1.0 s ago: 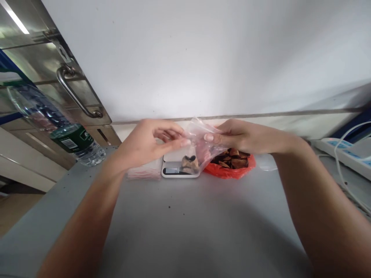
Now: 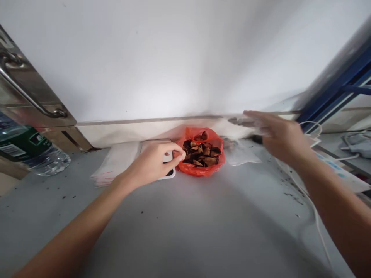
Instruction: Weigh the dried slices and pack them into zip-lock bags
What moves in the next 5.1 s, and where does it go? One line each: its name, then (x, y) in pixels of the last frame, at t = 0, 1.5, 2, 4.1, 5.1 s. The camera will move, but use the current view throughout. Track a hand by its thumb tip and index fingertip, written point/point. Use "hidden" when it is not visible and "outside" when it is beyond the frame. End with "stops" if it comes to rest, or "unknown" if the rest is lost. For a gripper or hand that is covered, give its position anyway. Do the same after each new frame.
clear zip-lock bag: (250, 124) (211, 160) stops
portion of dried brown slices: hidden hidden (202, 139) (155, 152) (155, 152)
left hand: (181, 156)/(182, 161) (177, 166)/(183, 164) (173, 156)/(177, 158) (137, 151)/(143, 150) (137, 156)/(143, 152)
right hand: (252, 130)/(233, 113) (197, 152)/(189, 156) (201, 143)/(193, 145) unknown

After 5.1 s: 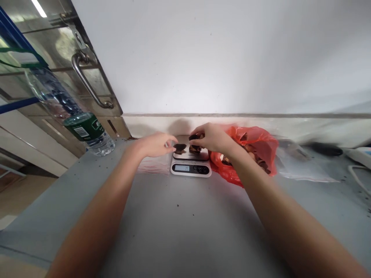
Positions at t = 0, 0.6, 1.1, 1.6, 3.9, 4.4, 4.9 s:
clear zip-lock bag: (155, 161) (155, 161) (155, 161) (157, 152) hidden hidden hidden
dried brown slice: hidden hidden hidden hidden hidden (197, 141) (210, 135)
left hand: (174, 148)/(177, 145) (178, 148)/(181, 142) (168, 144)/(169, 142) (148, 162)/(148, 163) unknown
right hand: (192, 143)/(189, 143) (205, 130)/(201, 126) (227, 133)/(217, 126) (236, 147)/(229, 143) (206, 150)/(202, 147) (201, 145)/(195, 145) (211, 136)/(213, 133)

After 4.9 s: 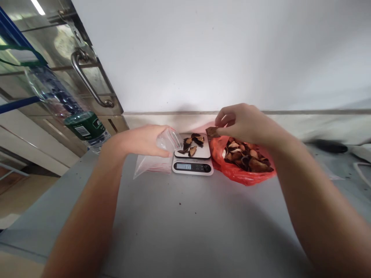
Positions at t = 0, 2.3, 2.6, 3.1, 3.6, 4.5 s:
clear zip-lock bag: hidden hidden (160, 151) (163, 152) (167, 152) (176, 149)
portion of dried brown slices: (192, 144) (191, 144) (195, 144) (199, 142) (200, 139) (197, 144)
right hand: (213, 134)/(215, 130) (186, 153)/(185, 143) (193, 151)/(190, 145) (196, 152)/(196, 145) (195, 150)/(193, 140) (197, 154)/(189, 150)

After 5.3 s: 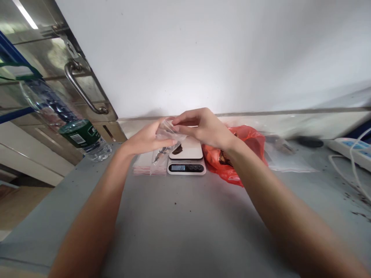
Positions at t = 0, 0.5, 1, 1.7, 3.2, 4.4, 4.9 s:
clear zip-lock bag: (164, 145) (152, 142) (155, 150) hidden (195, 138) (194, 149) (196, 147)
portion of dried brown slices: (161, 154) (150, 152) (147, 160) hidden (193, 152) (192, 162) (193, 158)
left hand: (180, 141)/(179, 124) (164, 135)/(160, 120) (165, 147)/(166, 131) unknown
right hand: (172, 130)/(169, 131) (173, 148)/(168, 140) (184, 149)/(183, 156) (190, 134)/(174, 132) (207, 127)/(219, 132) (186, 132)/(194, 138) (191, 128)/(193, 135)

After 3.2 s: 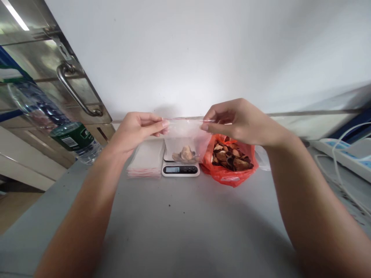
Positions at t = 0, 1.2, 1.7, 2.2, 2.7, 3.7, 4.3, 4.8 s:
clear zip-lock bag: (185, 141) (183, 152) (186, 149) (185, 147) (189, 145) hidden (274, 150) (276, 154)
portion of dried brown slices: (185, 154) (184, 164) (185, 160) (180, 160) (184, 160) hidden hidden hidden
left hand: (171, 125)/(168, 128) (181, 131)/(180, 135) (184, 128)/(183, 134) (171, 124)/(169, 134) (172, 125)/(169, 136) (194, 115)/(199, 117) (230, 181)/(226, 167) (209, 152)/(204, 158)
right hand: (197, 130)/(210, 134) (177, 134)/(186, 141) (183, 131)/(185, 137) (189, 131)/(196, 136) (206, 129)/(211, 134) unknown

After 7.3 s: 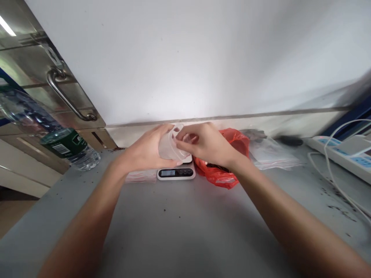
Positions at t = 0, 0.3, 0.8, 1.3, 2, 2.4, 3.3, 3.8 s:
clear zip-lock bag: (170, 148) (170, 150) (179, 158) (185, 160) (190, 161) (190, 160) (189, 159) (187, 153)
small bunch of dried brown slices: hidden hidden hidden hidden (216, 144) (220, 139) (212, 143) (217, 153)
left hand: (182, 161)/(181, 132) (177, 163)/(177, 133) (196, 173)/(186, 139) (201, 172)/(190, 141) (207, 173)/(198, 143) (208, 170)/(202, 144) (209, 168)/(197, 143) (205, 162)/(192, 138)
right hand: (174, 141)/(184, 148) (208, 147)/(220, 146) (211, 168)/(208, 157) (209, 159)/(207, 160) (217, 153)/(213, 154) (216, 145)/(210, 146) (210, 158)/(202, 148) (230, 165)/(213, 159)

